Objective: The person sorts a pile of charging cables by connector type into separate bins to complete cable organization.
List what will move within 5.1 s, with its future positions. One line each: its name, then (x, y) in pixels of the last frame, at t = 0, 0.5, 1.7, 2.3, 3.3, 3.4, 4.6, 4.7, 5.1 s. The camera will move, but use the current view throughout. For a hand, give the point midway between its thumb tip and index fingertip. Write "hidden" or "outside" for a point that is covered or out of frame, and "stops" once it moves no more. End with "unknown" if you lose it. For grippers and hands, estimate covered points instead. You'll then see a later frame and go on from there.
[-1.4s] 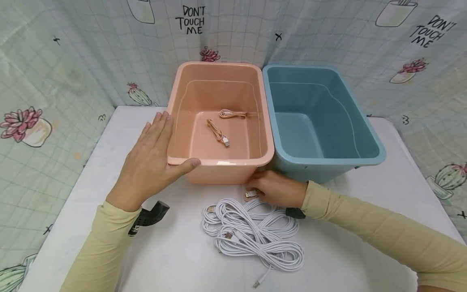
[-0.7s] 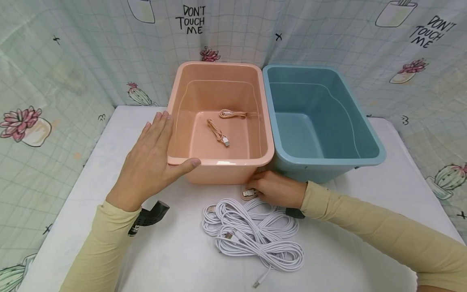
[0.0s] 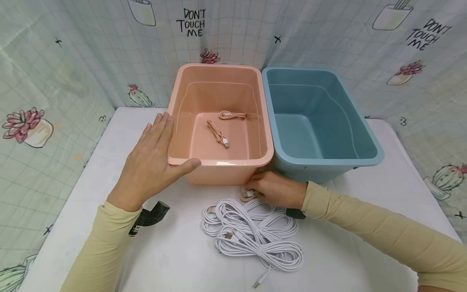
small pink cable with yellow tie: (250, 195) (251, 195) (249, 208) (247, 210) (246, 180) (246, 176) (227, 111) (225, 109) (220, 98)
right hand: (250, 192) (250, 195) (245, 209) (243, 214) (242, 184) (242, 180) (223, 113) (221, 111) (217, 97)

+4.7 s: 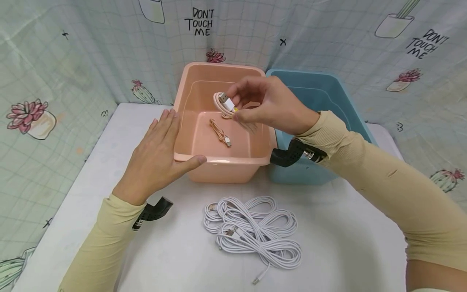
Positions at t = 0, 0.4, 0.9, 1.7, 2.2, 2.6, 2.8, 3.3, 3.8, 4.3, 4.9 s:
small pink cable with yellow tie: (233, 108) (228, 97) (223, 91) (222, 101) (223, 102) (225, 113) (229, 156) stops
right hand: (230, 109) (225, 96) (220, 90) (219, 101) (220, 102) (220, 99) (220, 97) (219, 96) (226, 89) (253, 121) (265, 191)

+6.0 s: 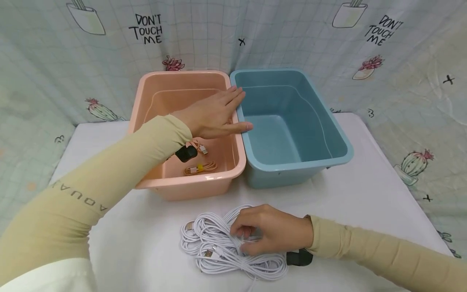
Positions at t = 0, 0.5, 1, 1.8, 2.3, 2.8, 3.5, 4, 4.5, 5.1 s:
coiled white cable: (240, 261) (240, 261) (240, 261) (240, 260) (240, 260) (241, 248) (244, 241) (248, 234) (251, 221) (262, 199)
right hand: (235, 245) (235, 249) (235, 252) (232, 266) (233, 258) (235, 249) (238, 240) (244, 234) (249, 222) (258, 199)

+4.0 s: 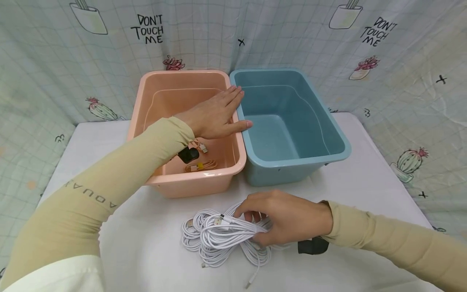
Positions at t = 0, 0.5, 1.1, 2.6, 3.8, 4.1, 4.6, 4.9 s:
coiled white cable: (248, 230) (251, 217) (261, 194) (276, 113) (274, 94) (275, 98) (274, 105) (274, 106)
right hand: (245, 229) (250, 217) (259, 194) (272, 112) (271, 91) (272, 94) (270, 103) (270, 104)

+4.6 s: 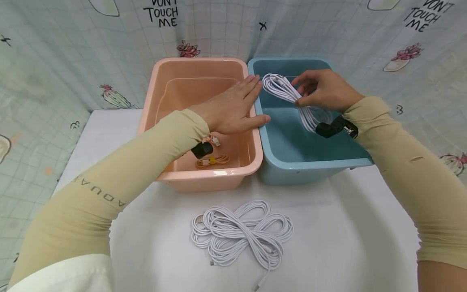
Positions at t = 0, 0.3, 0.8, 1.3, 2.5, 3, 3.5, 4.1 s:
coiled white cable: (298, 98) (298, 100) (295, 104) (288, 132) stops
right hand: (292, 95) (292, 97) (290, 97) (290, 96) (286, 98) (286, 107) (275, 132) (256, 188)

